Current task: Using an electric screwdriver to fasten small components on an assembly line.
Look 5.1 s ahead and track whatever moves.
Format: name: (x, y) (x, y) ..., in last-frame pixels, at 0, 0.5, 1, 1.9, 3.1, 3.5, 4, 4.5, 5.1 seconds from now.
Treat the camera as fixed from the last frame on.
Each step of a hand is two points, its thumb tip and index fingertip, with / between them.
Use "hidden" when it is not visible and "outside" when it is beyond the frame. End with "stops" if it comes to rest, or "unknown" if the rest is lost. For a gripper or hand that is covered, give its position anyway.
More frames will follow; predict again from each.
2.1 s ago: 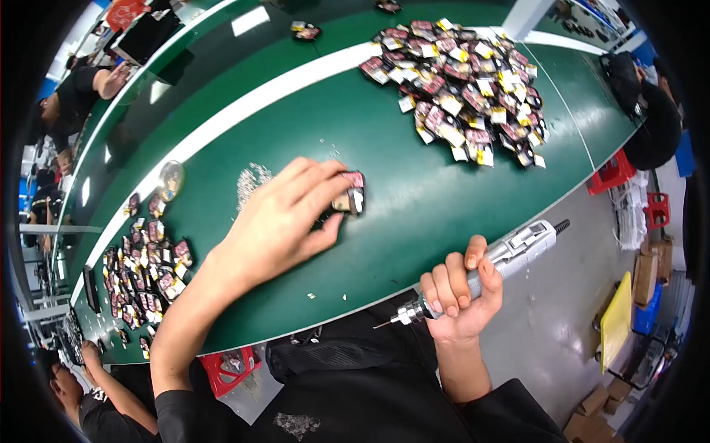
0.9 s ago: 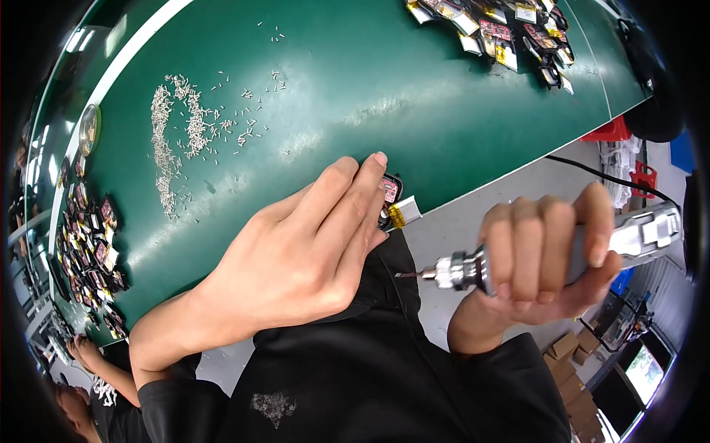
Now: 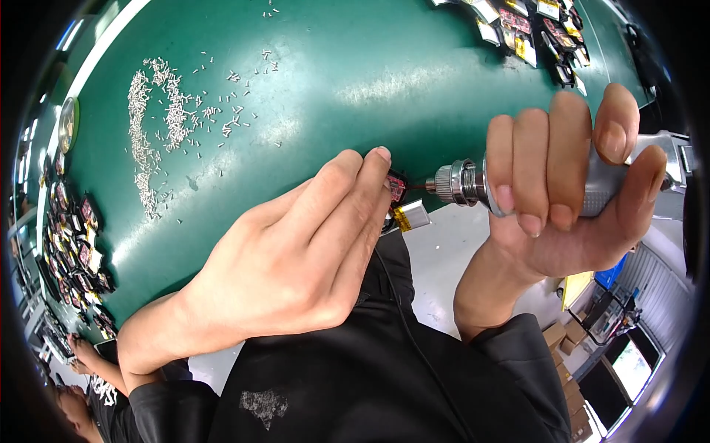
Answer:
silver electric screwdriver: (577, 181) (583, 179) (586, 187) (550, 210) (570, 206) (576, 241) (587, 234) (572, 210) (564, 215)
black module with pink circuit board: (396, 193) (396, 194) (394, 192) (393, 190) (391, 190) (392, 195) (390, 203) (390, 210) (394, 212)
left hand: (333, 223)/(368, 178) (348, 211)/(370, 178) (345, 218)/(369, 179) (346, 220)/(378, 179) (347, 225)/(371, 182) (345, 209)/(373, 180) (340, 213)/(367, 188) (328, 230)/(366, 194) (333, 231)/(373, 196)
right hand: (658, 163)/(611, 156) (669, 145)/(601, 145) (664, 164)/(619, 169) (622, 188)/(599, 179) (647, 177)/(626, 178) (645, 222)/(625, 222) (658, 222)/(641, 223) (636, 190)/(605, 189) (634, 191)/(590, 202)

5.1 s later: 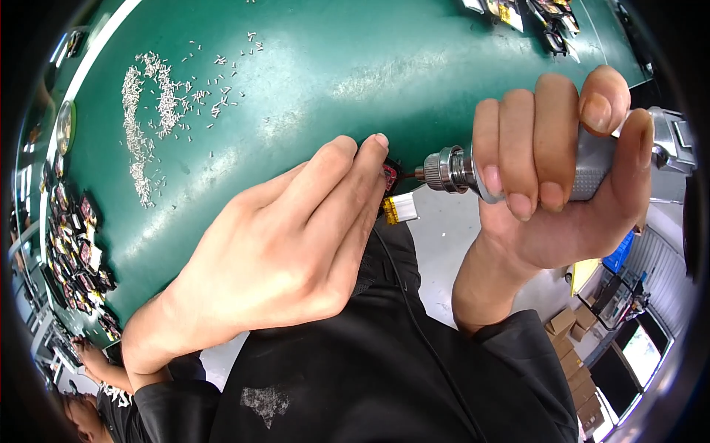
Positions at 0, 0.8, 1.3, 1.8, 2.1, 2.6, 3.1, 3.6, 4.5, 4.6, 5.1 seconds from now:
silver electric screwdriver: (571, 161) (615, 183) (517, 104) (488, 106) (494, 124) (497, 256) (432, 378) (454, 334) (476, 120) (478, 112) (493, 120)
black module with pink circuit board: (390, 182) (397, 212) hidden hidden hidden hidden hidden hidden hidden hidden hidden
tiny silver screw: hidden hidden hidden hidden hidden (220, 282) (229, 326) (255, 290) (298, 197) (296, 192) (302, 211)
left hand: (328, 206)/(367, 165) (347, 220)/(382, 163) (57, 250)/(39, 247) (125, 151)/(119, 135) (123, 160)/(112, 166) (212, 280)/(206, 275) (212, 326)/(239, 319) (238, 287)/(256, 293) (40, 146)/(39, 132) (44, 137)/(41, 128) (45, 131)/(39, 122)
right hand: (641, 133)/(596, 135) (614, 207)/(573, 160) (536, 60)/(504, 72) (503, 55)/(480, 70) (511, 77)/(487, 94) (615, 163)/(577, 219) unknown

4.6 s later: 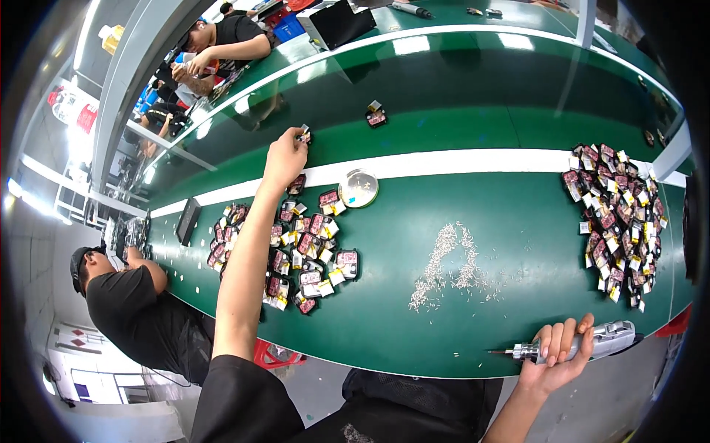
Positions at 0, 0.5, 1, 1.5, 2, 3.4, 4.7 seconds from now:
silver electric screwdriver: (577, 344) (580, 349) (568, 379) (550, 385) (553, 381) (587, 360) (568, 354)
black module with pink circuit board: (304, 136) (298, 138) (516, 344) (525, 352) (526, 358) (514, 356) hidden
tiny silver screw: (489, 351) (490, 361) (485, 396) (472, 407) hidden hidden hidden
left hand: (301, 147)/(298, 134) (301, 142)/(298, 127) (475, 342)/(515, 326) (496, 350)/(523, 336) (487, 363)/(516, 347) (477, 370)/(502, 348) (403, 266)/(406, 260)
right hand: (593, 326)/(582, 330) (591, 329)/(581, 332) (582, 365)/(571, 368) (543, 377)/(536, 379) (548, 374)/(539, 376) (599, 373)/(596, 343) (587, 337)/(572, 339)

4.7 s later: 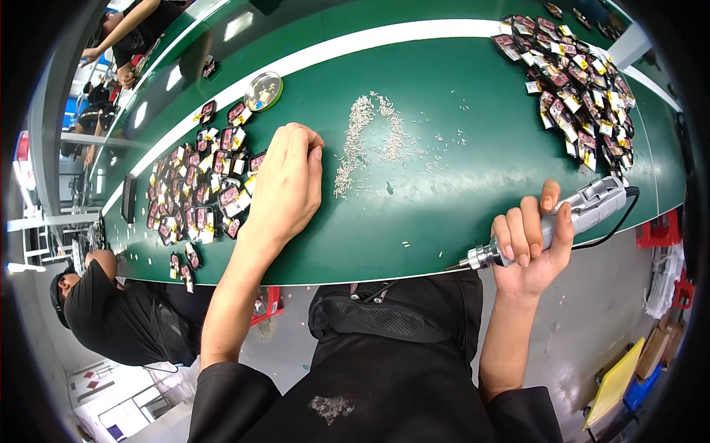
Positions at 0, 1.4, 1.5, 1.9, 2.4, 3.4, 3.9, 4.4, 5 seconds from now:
silver electric screwdriver: (551, 227) (552, 286) (552, 284) (556, 289) (574, 241) (571, 223) (568, 220) (562, 273) (535, 271)
black module with pink circuit board: (209, 66) (209, 66) (209, 66) (209, 66) (209, 66) (177, 85) (349, 92) (496, 229) (502, 230)
tiny silver screw: hidden (411, 293) (412, 292) (424, 290) (459, 252) (461, 247) (462, 245) (457, 307) (488, 266)
left hand: (321, 155)/(320, 145) (402, 287)/(413, 294) (403, 287)/(414, 296) (416, 285)/(417, 290) (258, 173)/(260, 170) (182, 94)/(178, 82) (328, 130)/(350, 87) (457, 243)/(480, 218) (453, 255)/(472, 227)
right hand: (570, 203)/(551, 206) (617, 261)/(586, 263) (616, 259)/(586, 261) (617, 269)/(586, 265) (607, 218)/(593, 215) (583, 202)/(572, 205) (586, 203)/(574, 203) (571, 262)/(557, 264) (528, 257)/(512, 257)

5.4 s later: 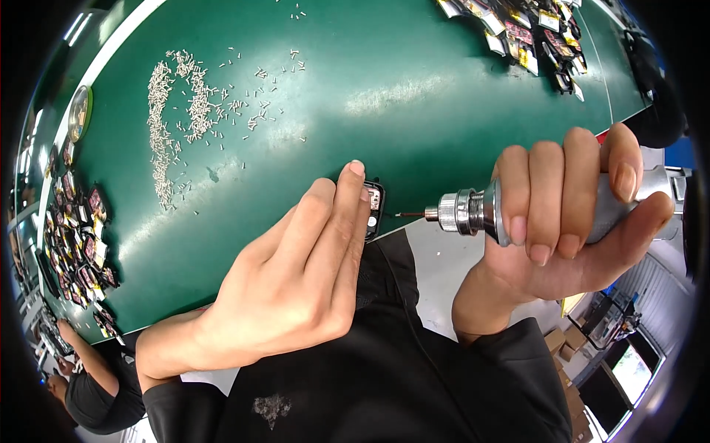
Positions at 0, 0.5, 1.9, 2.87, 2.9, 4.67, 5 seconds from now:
silver electric screwdriver: (571, 207) (538, 172) (478, 175) (496, 286) (492, 297) (487, 148) (491, 157)
tiny silver screw: hidden hidden hidden (252, 328) (249, 331) (312, 225) (308, 245)
left hand: (321, 241)/(345, 195) (323, 231)/(350, 194) (161, 188)/(150, 173) (219, 289)/(243, 299) (217, 294)/(247, 303) outside outside
right hand: (667, 203)/(626, 190) (640, 150)/(571, 146) (515, 137)/(479, 129) (626, 227)/(592, 247) (628, 239)/(590, 261) (500, 116)/(481, 122) (497, 126)/(475, 133)

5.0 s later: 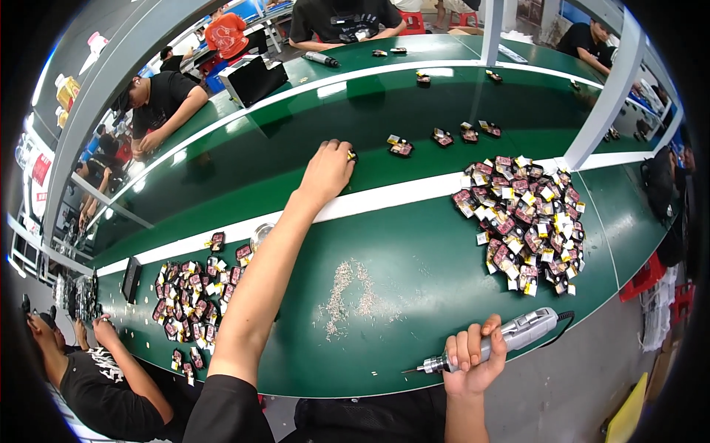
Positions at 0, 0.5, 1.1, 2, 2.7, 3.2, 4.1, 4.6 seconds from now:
silver electric screwdriver: (496, 341) (503, 372) (489, 381) (485, 384) (478, 379) (471, 384) (549, 346) (556, 328)
black module with pink circuit board: (349, 156) (452, 341) (459, 353) (461, 364) (462, 360) (455, 364) (452, 362) (461, 364)
tiny silver screw: (404, 372) (418, 401) hidden hidden hidden hidden hidden hidden
left hand: (353, 163)/(351, 147) (429, 355)/(452, 336) (439, 371)/(453, 348) (437, 365)/(451, 351) (434, 364)/(447, 352) (426, 370)/(439, 356) (425, 369)/(448, 352) (429, 369)/(453, 351)
right hand: (501, 327)/(490, 331) (504, 365)/(494, 368) (477, 377)/(470, 381) (464, 378)/(458, 379) (460, 369)/(455, 370) (457, 372)/(451, 373) (551, 329)/(535, 330) (526, 323)/(519, 330)

